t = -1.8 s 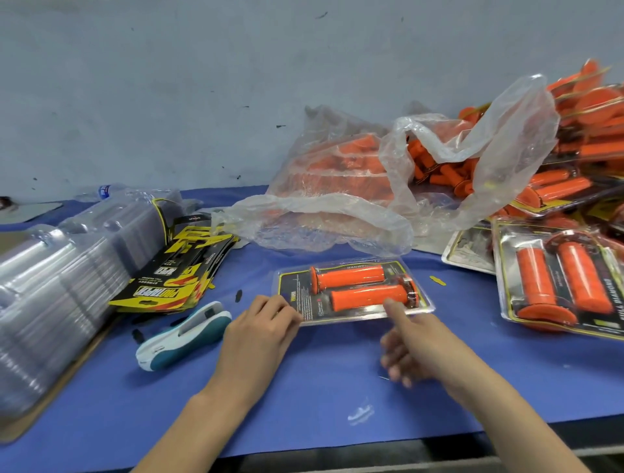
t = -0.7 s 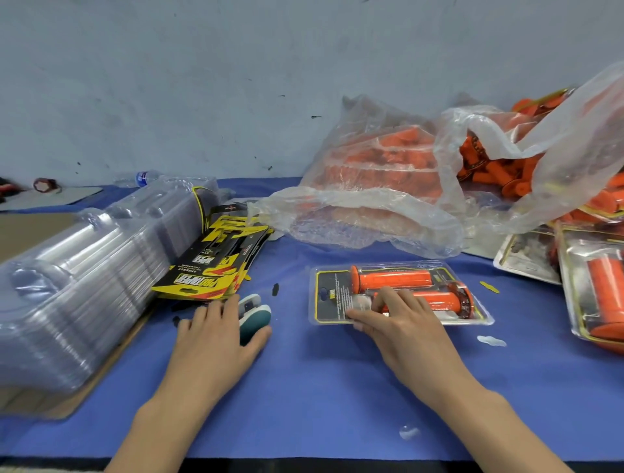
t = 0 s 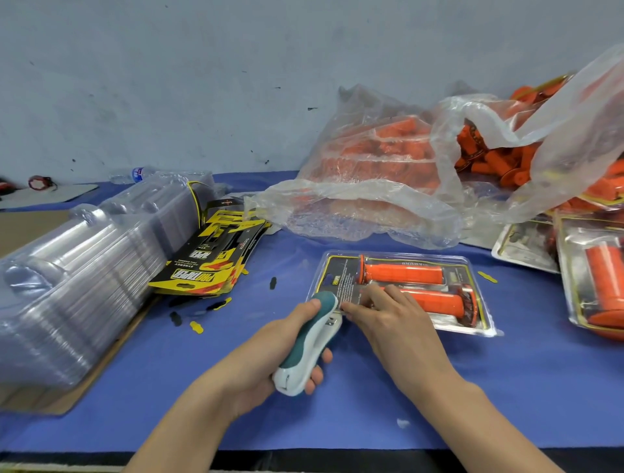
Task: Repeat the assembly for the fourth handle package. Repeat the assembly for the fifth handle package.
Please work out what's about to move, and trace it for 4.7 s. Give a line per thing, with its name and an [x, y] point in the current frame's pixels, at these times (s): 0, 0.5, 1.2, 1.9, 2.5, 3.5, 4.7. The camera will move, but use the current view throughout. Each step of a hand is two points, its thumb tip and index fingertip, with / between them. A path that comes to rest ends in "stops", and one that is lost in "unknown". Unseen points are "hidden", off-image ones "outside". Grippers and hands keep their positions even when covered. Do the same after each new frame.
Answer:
blister package with two orange grips: [404, 292] [400, 294] [404, 301] [412, 300] [354, 244] [389, 262] outside
teal and white stapler: [308, 343] [319, 331] [318, 347] [256, 336] [254, 302] [239, 313] [239, 313]
left hand: [323, 300]/[335, 337] [339, 294]/[345, 328] [339, 299]/[341, 339] [274, 297]/[292, 325] [258, 267]/[244, 263] [321, 245]/[360, 262] outside
right hand: [360, 324]/[347, 311] [353, 316]/[360, 320] [343, 340]/[333, 303] [358, 320]/[351, 308] [359, 236]/[364, 240] [457, 248]/[416, 269] outside

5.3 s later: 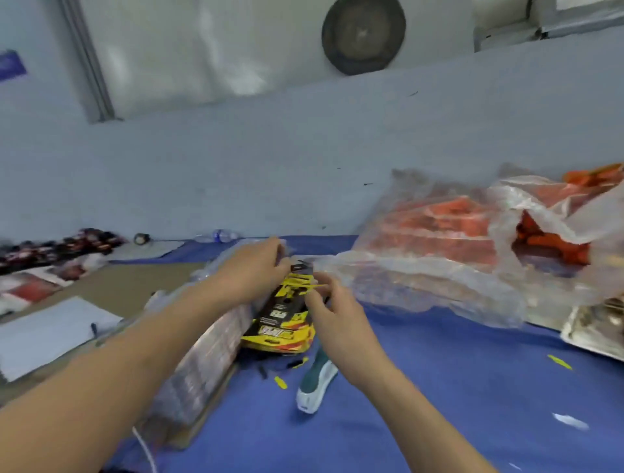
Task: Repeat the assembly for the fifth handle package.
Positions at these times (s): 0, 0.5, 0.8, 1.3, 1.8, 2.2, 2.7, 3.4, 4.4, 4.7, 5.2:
clear plastic clamshell: hidden hidden hidden hidden [177, 316] [179, 318] [181, 315] [249, 200] [532, 353] [537, 373] [530, 377]
left hand: [287, 257]/[281, 261] [203, 320]/[183, 314] [198, 313]/[182, 297] [190, 297]/[181, 292] [190, 297]/[183, 294] [193, 295]/[184, 294] [195, 297]/[183, 292] [174, 193]/[179, 199] [376, 338]/[376, 331] [355, 310]/[347, 304] [299, 331]/[297, 325]
right hand: [311, 290]/[309, 270] [191, 366]/[209, 326] [183, 390]/[197, 339] [180, 354]/[186, 328] [179, 330]/[168, 333] [178, 333]/[171, 329] [176, 338]/[171, 342] [224, 292]/[226, 301] [530, 368]/[527, 377] [560, 407]/[548, 409] [444, 351]/[436, 320]

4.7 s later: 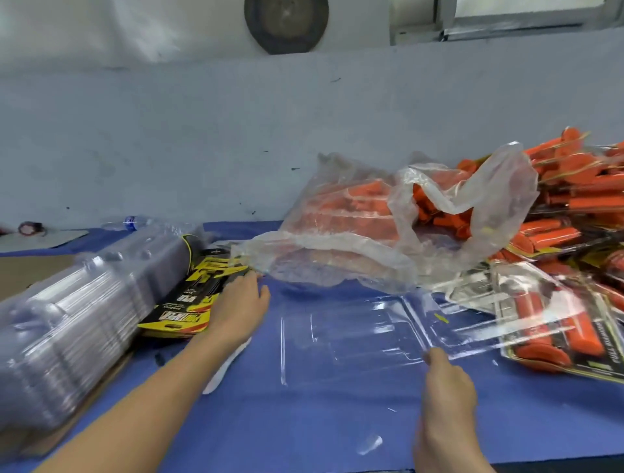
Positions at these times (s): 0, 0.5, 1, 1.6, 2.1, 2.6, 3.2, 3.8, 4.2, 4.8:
black and yellow insert card: hidden [200, 295] [206, 290] [199, 289] [186, 260] [126, 144] [222, 217] [337, 313] [334, 333] [348, 339]
left hand: [262, 284]/[257, 280] [206, 312]/[206, 306] [198, 299]/[189, 302] [222, 291]/[190, 280] [199, 229]/[182, 245] [63, 48]/[46, 83] [174, 140]/[176, 183] [277, 265]/[272, 298] [279, 304]/[279, 314] [290, 309]/[290, 326]
right hand: [429, 351]/[422, 356] [340, 314]/[334, 287] [338, 309]/[334, 284] [223, 313]/[223, 282] [213, 311]/[215, 307] [216, 294]/[220, 298] [330, 233]/[301, 235] [393, 279]/[383, 291] [430, 272]/[416, 269] [417, 289]/[404, 281]

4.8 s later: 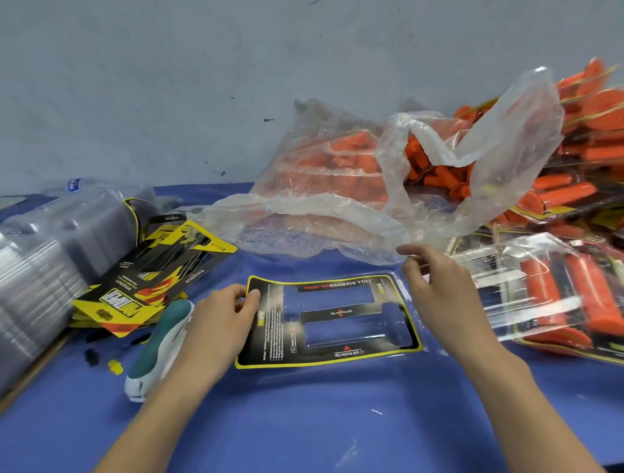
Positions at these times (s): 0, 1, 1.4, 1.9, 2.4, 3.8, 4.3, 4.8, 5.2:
black and yellow insert card: [328, 320] [332, 320] [328, 320] [316, 313] [314, 316] [330, 315] stops
orange handle grip: hidden hidden hidden hidden hidden hidden hidden [275, 207] [237, 220]
left hand: [255, 289]/[256, 309] [268, 319]/[268, 306] [251, 321]/[260, 306] [379, 355]/[383, 342] [385, 360]/[390, 341] unknown
right hand: [411, 261]/[395, 251] [394, 282]/[381, 277] [397, 293]/[378, 285] [406, 295]/[376, 282] [406, 291]/[376, 277] [413, 223]/[398, 216] [418, 217]/[403, 211] [418, 214]/[402, 208] [383, 217]/[368, 204]

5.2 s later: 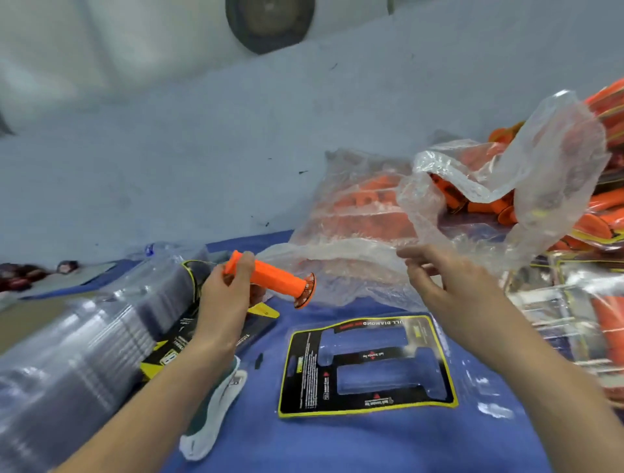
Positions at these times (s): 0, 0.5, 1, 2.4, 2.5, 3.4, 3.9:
orange handle grip: [271, 278] [396, 273] [381, 272] [369, 337] [367, 337] [370, 347] [370, 347]
left hand: [247, 253]/[256, 268] [369, 288]/[367, 259] [340, 297]/[327, 282] [321, 331]/[316, 348] [320, 332]/[315, 348] [300, 313]/[303, 322] [307, 295]/[316, 295]
right hand: [408, 266]/[392, 253] [369, 267]/[363, 268] [375, 265]/[372, 265] [417, 327]/[411, 319] [415, 327]/[411, 318] [422, 311]/[413, 307] [425, 283]/[416, 279]

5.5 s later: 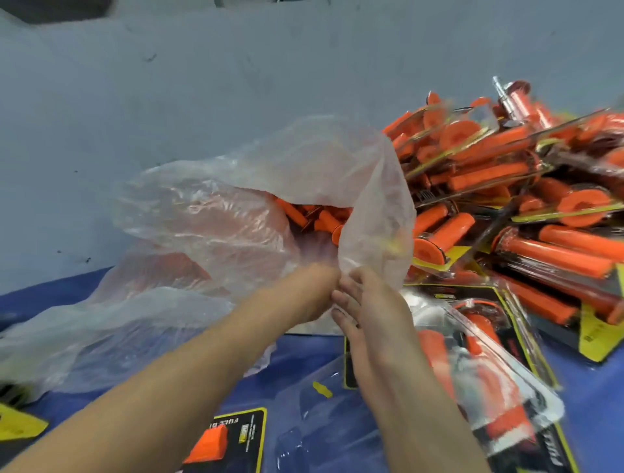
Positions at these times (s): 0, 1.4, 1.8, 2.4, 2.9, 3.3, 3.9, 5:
orange handle grip: hidden hidden hidden [306, 256] [207, 309] outside outside outside
right hand: [346, 273]/[338, 277] [355, 256]/[348, 248] [379, 245]/[373, 229] [361, 246]/[366, 225] [228, 292]/[243, 267] outside outside [231, 463]/[219, 453]

